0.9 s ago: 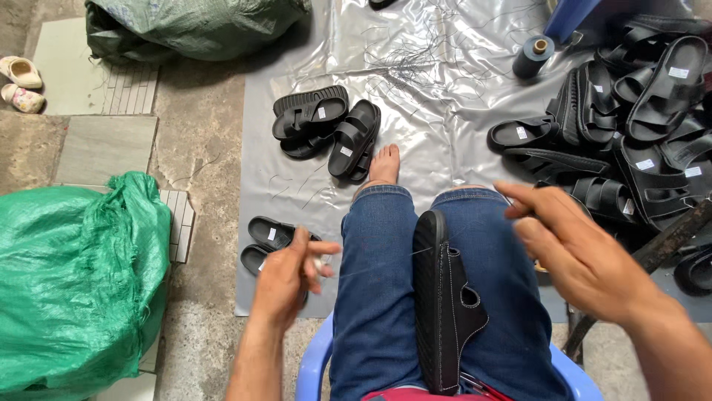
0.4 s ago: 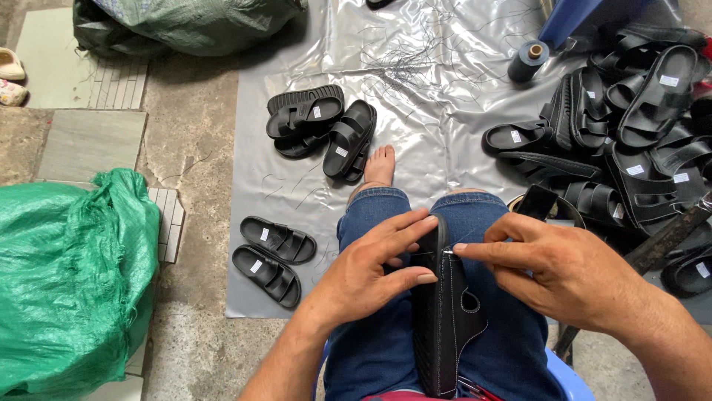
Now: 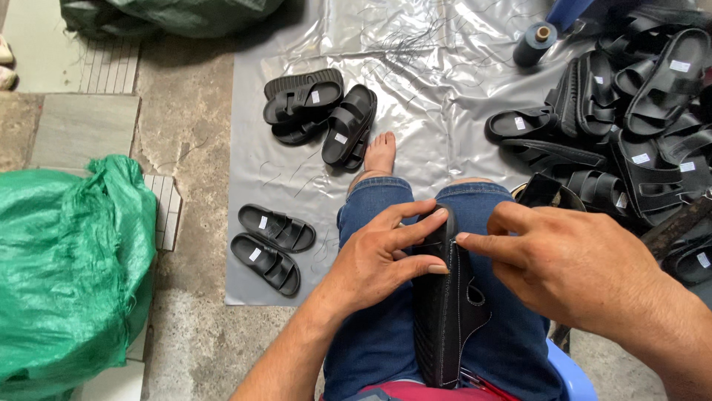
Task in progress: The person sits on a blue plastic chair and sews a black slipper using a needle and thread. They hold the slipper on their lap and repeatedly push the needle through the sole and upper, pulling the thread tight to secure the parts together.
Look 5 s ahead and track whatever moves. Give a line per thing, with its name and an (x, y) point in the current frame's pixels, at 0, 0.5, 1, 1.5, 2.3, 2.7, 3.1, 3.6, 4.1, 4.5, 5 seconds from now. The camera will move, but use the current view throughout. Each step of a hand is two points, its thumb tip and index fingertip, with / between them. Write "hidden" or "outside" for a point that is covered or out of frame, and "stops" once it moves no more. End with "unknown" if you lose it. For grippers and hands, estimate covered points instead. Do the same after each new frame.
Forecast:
sewing awl with wooden handle: (479, 246) (472, 246) (480, 242) (484, 244) hidden hidden (542, 265) (497, 240) (492, 292) (496, 271) (521, 283)
thin sewing thread: hidden hidden (424, 251) (434, 246) (481, 244) (479, 235) (477, 224) (460, 224) (440, 250) (436, 252) (443, 248)
left hand: (440, 269)/(447, 216) (433, 273)/(439, 221) (398, 273)/(402, 268) (419, 244)/(424, 238) (419, 258)/(438, 208) (473, 254)/(475, 227) (453, 224)/(455, 224) (449, 228)/(452, 226) (402, 286)/(414, 289) (424, 298)/(422, 238) (342, 234)/(364, 232)
right hand: (493, 256)/(460, 239) (480, 251)/(457, 243) (479, 257)/(461, 235) (481, 262)/(461, 238) (572, 274)/(516, 238) (549, 272)/(497, 228) (502, 288)/(507, 237) (471, 241)/(460, 223) (460, 279)/(462, 270) (464, 264)/(462, 260) (476, 286)/(476, 274)

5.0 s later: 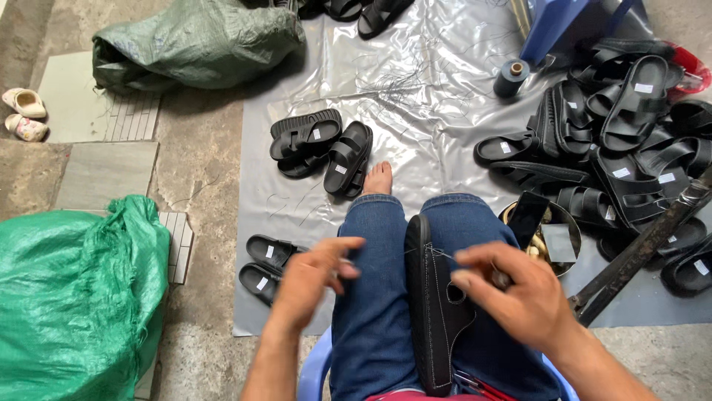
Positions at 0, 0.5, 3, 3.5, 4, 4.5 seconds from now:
black slipper with white stitching: (436, 305) (445, 324) (397, 288) (402, 289) (409, 283) (407, 284)
red thread snips: (479, 385) (491, 387) hidden (448, 206) (417, 226) (412, 226)
left hand: (339, 245)/(359, 244) (444, 260)/(449, 241) (183, 354)/(219, 365) (397, 235)/(385, 206) (376, 238)/(379, 234) (377, 231)/(381, 232)
right hand: (458, 282)/(458, 273) outside/(494, 383) (622, 242)/(607, 206) (441, 224)/(433, 205) (415, 239)/(408, 219) (409, 236)/(402, 223)

